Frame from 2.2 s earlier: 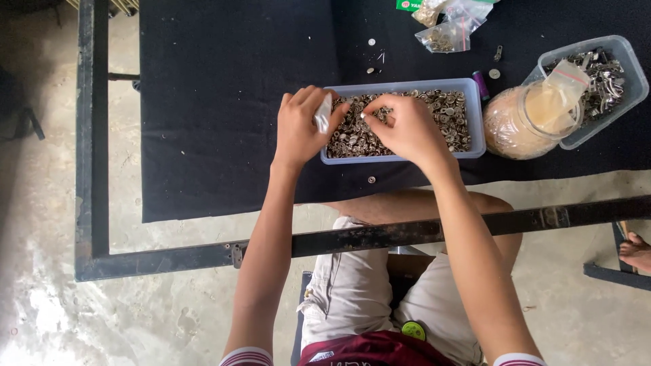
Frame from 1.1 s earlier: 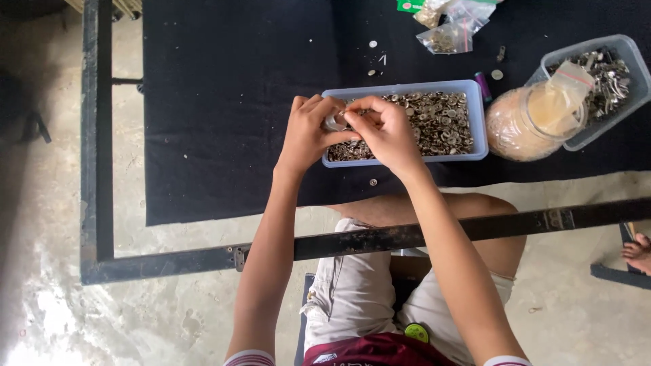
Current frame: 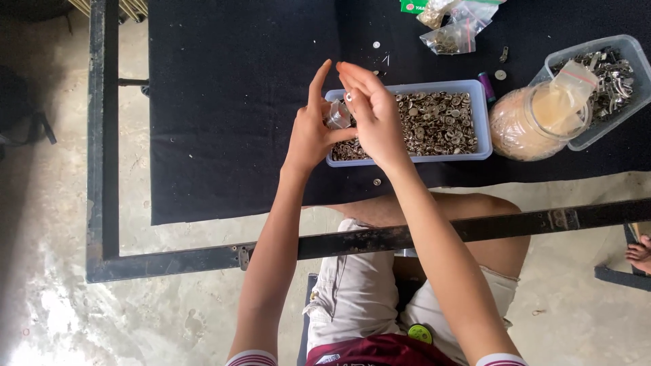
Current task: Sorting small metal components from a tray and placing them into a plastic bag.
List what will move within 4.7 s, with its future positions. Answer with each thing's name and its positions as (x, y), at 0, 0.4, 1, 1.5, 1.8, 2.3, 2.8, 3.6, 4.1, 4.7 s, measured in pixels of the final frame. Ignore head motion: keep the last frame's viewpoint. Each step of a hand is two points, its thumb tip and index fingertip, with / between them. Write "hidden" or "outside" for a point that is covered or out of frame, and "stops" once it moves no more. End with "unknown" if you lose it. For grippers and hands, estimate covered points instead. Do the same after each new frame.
small clear zip bag: (338, 115) (334, 114) (335, 114) (334, 114) (326, 106) (337, 96) (313, 99) (327, 87) (330, 93) (354, 113)
left hand: (362, 130)/(327, 65) (360, 125)/(326, 64) (356, 130)/(324, 63) (359, 128)/(323, 65) (313, 112)/(313, 62) (349, 105)/(338, 79) (326, 97)/(314, 90) (329, 94)/(333, 71) (332, 100)/(338, 75) (370, 128)/(361, 101)
right hand: (351, 88)/(342, 65) (338, 98)/(328, 70) (343, 102)/(347, 52) (335, 71)/(333, 37) (338, 112)/(337, 105) (357, 108)/(357, 92) (352, 123)/(351, 118) (413, 108)/(403, 105) (390, 108)/(379, 105) (377, 107)/(373, 101)

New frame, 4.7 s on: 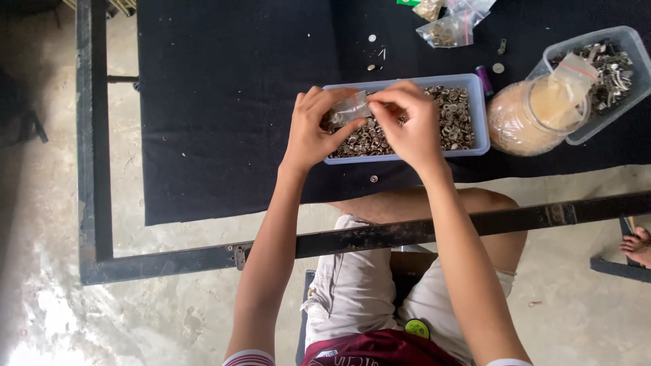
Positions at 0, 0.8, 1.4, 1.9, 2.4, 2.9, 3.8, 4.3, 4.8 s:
small clear zip bag: (349, 109) (311, 81) (323, 85) (325, 97) (342, 111) (342, 110) (345, 109) (313, 84) (323, 89)
left hand: (365, 124)/(356, 96) (302, 86)/(311, 68) (318, 92)/(327, 76) (349, 104)/(326, 67) (349, 121)/(356, 89) (350, 119)/(354, 86) (367, 125)/(354, 91) (317, 88)/(323, 69) (326, 93)/(331, 75)
right hand: (373, 102)/(368, 96) (344, 125)/(363, 100) (347, 132)/(342, 117) (351, 123)/(347, 113) (362, 110)/(349, 102) (365, 108)/(355, 96) (371, 103)/(360, 97) (338, 151)/(344, 109) (345, 125)/(345, 115)

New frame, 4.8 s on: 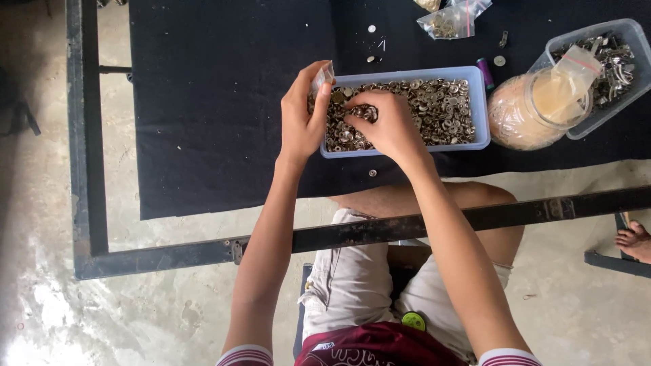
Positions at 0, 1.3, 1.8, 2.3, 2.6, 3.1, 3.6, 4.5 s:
small clear zip bag: (321, 80) (334, 91) (343, 110) (339, 107) (339, 106) (335, 103) (336, 104) (327, 93)
left hand: (325, 84)/(329, 66) (344, 96)/(340, 70) (354, 114)/(362, 89) (350, 110)/(356, 87) (347, 107)/(353, 85) (350, 103)/(353, 81) (356, 106)/(354, 81) (354, 101)/(336, 77)
right hand: (344, 118)/(344, 108) (354, 108)/(358, 93) (354, 103)/(358, 95) (361, 99)/(356, 96) (361, 105)/(357, 95) (357, 106)/(355, 95) (364, 100)/(361, 93) (372, 93)/(369, 85)

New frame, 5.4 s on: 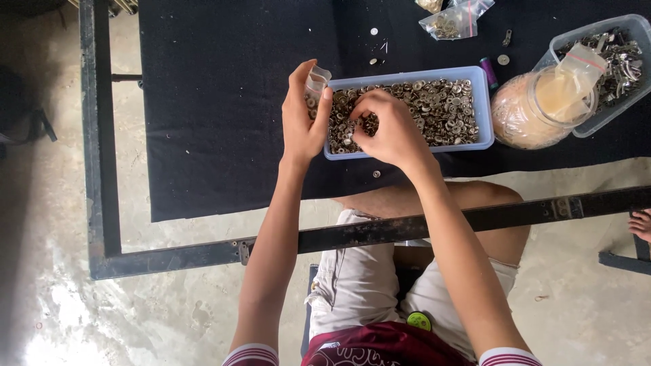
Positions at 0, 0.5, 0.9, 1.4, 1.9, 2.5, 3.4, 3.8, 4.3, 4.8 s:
small clear zip bag: (316, 86) (333, 94) (344, 103) (308, 77) (303, 78) (314, 82) (312, 81) (316, 80) (330, 93) (336, 96)
left hand: (325, 90)/(315, 64) (353, 104)/(330, 69) (364, 117)/(353, 85) (307, 82)/(311, 61) (300, 82)/(310, 61) (315, 84)/(319, 64) (312, 84)/(318, 65) (315, 84)/(322, 66) (347, 97)/(333, 69) (355, 106)/(342, 75)
right hand: (356, 131)/(353, 123) (361, 106)/(359, 104) (366, 97)/(368, 94) (372, 104)/(369, 90) (335, 143)/(350, 96) (350, 116)/(349, 106) (346, 114)/(343, 110) (335, 132)/(339, 114) (354, 101)/(352, 85) (362, 95)/(364, 92)

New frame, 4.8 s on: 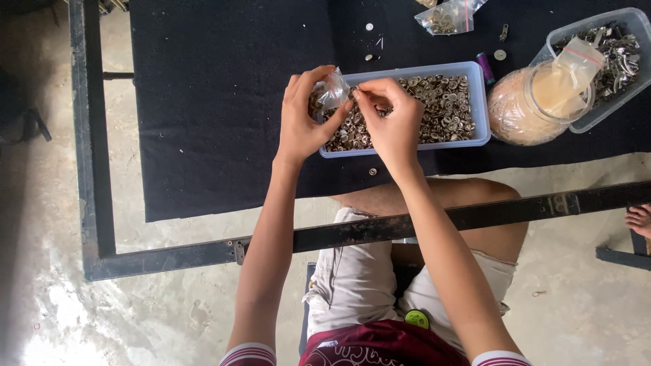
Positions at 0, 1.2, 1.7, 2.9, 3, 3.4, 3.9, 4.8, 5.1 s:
small clear zip bag: (330, 93) (304, 85) (302, 85) (303, 78) (303, 77) (302, 83) (303, 82) (326, 105) (328, 110)
left hand: (349, 104)/(336, 72) (292, 73)/(299, 72) (316, 77)/(304, 66) (306, 82)/(300, 53) (306, 80)/(298, 51) (312, 81)/(295, 55) (317, 81)/(304, 69) (334, 115)/(341, 72) (335, 120)/(344, 90)
right hand: (356, 92)/(358, 89) (404, 112)/(424, 92) (350, 122)/(358, 92) (370, 102)/(366, 86) (373, 110)/(362, 94) (372, 105)/(364, 103) (363, 108)/(365, 99) (360, 109)/(362, 105) (365, 104)/(362, 102)

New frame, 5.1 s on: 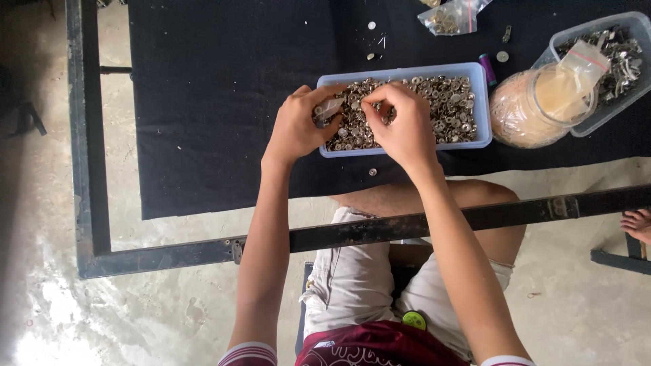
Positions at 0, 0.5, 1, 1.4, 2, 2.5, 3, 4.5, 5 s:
small clear zip bag: (328, 109) (329, 107) (360, 128) (359, 122) (348, 111) (349, 112) (355, 121) (358, 112) (363, 120)
left hand: (335, 120)/(344, 89) (346, 118)/(344, 91) (362, 135)/(369, 118) (352, 132)/(369, 110) (357, 108)/(367, 88) (363, 107)/(372, 87) (369, 120)/(378, 111) (376, 127)/(373, 89) (380, 135)/(376, 101)
right hand: (365, 104)/(363, 102) (375, 101)/(370, 91) (389, 91)/(383, 81) (388, 96)/(375, 93) (399, 136)/(394, 127) (384, 112)/(386, 103) (374, 118)/(369, 120) (385, 113)/(383, 113) (385, 120)/(380, 114)

